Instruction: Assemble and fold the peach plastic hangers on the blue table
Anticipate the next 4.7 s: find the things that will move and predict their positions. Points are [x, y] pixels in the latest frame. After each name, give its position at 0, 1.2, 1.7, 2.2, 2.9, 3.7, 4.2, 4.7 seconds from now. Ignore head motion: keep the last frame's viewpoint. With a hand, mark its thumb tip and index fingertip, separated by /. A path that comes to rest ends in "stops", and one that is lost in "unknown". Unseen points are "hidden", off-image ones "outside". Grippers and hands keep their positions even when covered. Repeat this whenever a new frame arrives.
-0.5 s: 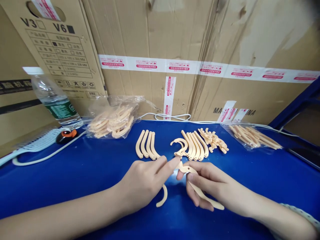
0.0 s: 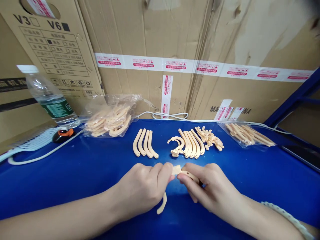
peach plastic hanger arm: hidden [148, 153] [153, 177] [148, 177] [164, 181] [141, 147] [134, 142] [134, 142]
peach plastic hanger arm: [190, 175] [161, 177] [165, 189] [163, 188] [179, 171] [194, 155] [197, 149] [202, 145]
peach plastic hanger hook: [163, 202] [163, 157] [161, 162] hidden hidden [186, 154] [184, 139] [179, 135]
left hand: [171, 174]/[168, 177] [161, 146]/[157, 155] [160, 148]/[155, 157] [159, 148]/[154, 156] [171, 183]/[168, 185] [157, 178]/[156, 190] [130, 152]/[136, 154] [127, 157]/[135, 155]
right hand: [178, 177]/[188, 193] [196, 168]/[184, 156] [179, 197]/[177, 195] [171, 208]/[163, 197] [174, 189]/[173, 182] [188, 158]/[190, 161] [189, 142]/[186, 134] [174, 136]/[172, 134]

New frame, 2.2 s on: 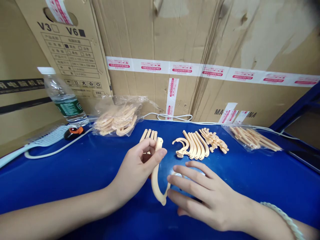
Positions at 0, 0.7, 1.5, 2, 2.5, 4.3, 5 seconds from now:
peach plastic hanger arm: [155, 175] [170, 180] [149, 145] [142, 141] [143, 140] [144, 133] [144, 133]
peach plastic hanger arm: [169, 187] [184, 171] [199, 155] [201, 150] [204, 145] stops
peach plastic hanger hook: hidden hidden [193, 154] [190, 140] [184, 136] [182, 141] [178, 140]
left hand: [167, 147]/[162, 155] [177, 181]/[174, 183] [165, 176]/[163, 187] [137, 151]/[142, 153] [134, 155]/[142, 153] unknown
right hand: [178, 205]/[170, 195] [181, 187]/[179, 180] [194, 158]/[196, 161] [194, 143]/[191, 135] [180, 136]/[177, 134] [220, 130]/[216, 130] [183, 152]/[174, 150]

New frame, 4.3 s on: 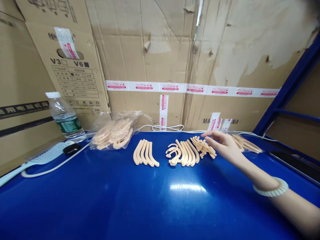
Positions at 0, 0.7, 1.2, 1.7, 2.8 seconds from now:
peach plastic hanger hook: [174, 150] [171, 149] [163, 144] stops
peach plastic hanger hook: [174, 157] [172, 158] [168, 150] stops
right hand: [203, 137]/[201, 138] [175, 160]/[167, 159] [174, 156]/[170, 147] [176, 161]/[180, 154] [198, 146]/[194, 142]

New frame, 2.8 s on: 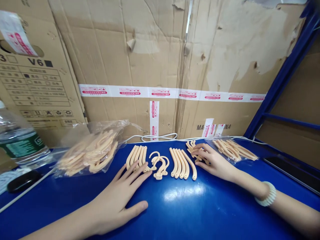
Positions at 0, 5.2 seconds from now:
right hand: [196, 161]/[191, 155] [160, 181]/[154, 165]

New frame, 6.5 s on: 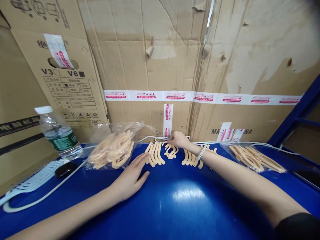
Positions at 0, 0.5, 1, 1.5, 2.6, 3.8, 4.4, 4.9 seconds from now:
peach plastic hanger arm: [148, 149] [145, 156] [180, 166] [165, 164] [162, 175] [158, 166] [160, 163] [159, 166]
peach plastic hanger arm: [198, 156] [198, 156] [198, 156] [198, 156] [198, 156] hidden [190, 155] [187, 163]
peach plastic hanger hook: [168, 144] [178, 142] [191, 174] [184, 167] [181, 170] [177, 164] [174, 162] [169, 170]
left hand: [147, 170]/[151, 155] [139, 169]/[148, 169] [167, 181]/[175, 185] [174, 179]/[170, 171] [176, 191]/[175, 195] [176, 182]/[168, 177] [175, 181]/[166, 175] [175, 182]/[169, 177]
right hand: [167, 141]/[168, 138] [182, 139]/[178, 140] [189, 163]/[189, 168] [183, 187]/[181, 176] [178, 187]/[182, 188] [185, 164]/[181, 157] [196, 162]/[191, 159] [188, 173]/[188, 165]

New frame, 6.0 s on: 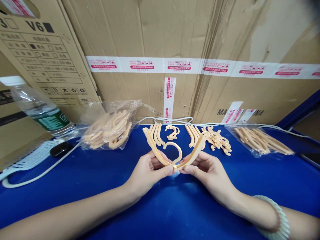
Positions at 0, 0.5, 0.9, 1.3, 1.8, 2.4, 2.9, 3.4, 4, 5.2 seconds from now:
peach plastic hanger arm: [156, 152] [149, 151] [156, 148] [158, 162] [156, 161] stops
peach plastic hanger arm: [193, 155] [194, 153] [198, 154] [198, 161] stops
peach plastic hanger hook: [175, 149] [172, 142] [180, 136] [180, 145] [177, 144] stops
left hand: [178, 169]/[168, 162] [170, 161]/[161, 158] [155, 145]/[152, 145] [151, 162]/[148, 161] [150, 159]/[145, 162] [149, 158]/[145, 161] [148, 158]/[145, 161] [146, 160]/[145, 161] stops
right hand: [182, 168]/[184, 164] [187, 159]/[190, 153] [211, 153]/[211, 152] [210, 159]/[210, 160] [208, 157]/[207, 159] [208, 157]/[207, 159] [209, 158]/[209, 159] [211, 158]/[212, 159] [212, 159]/[213, 159] [215, 161]/[216, 159]

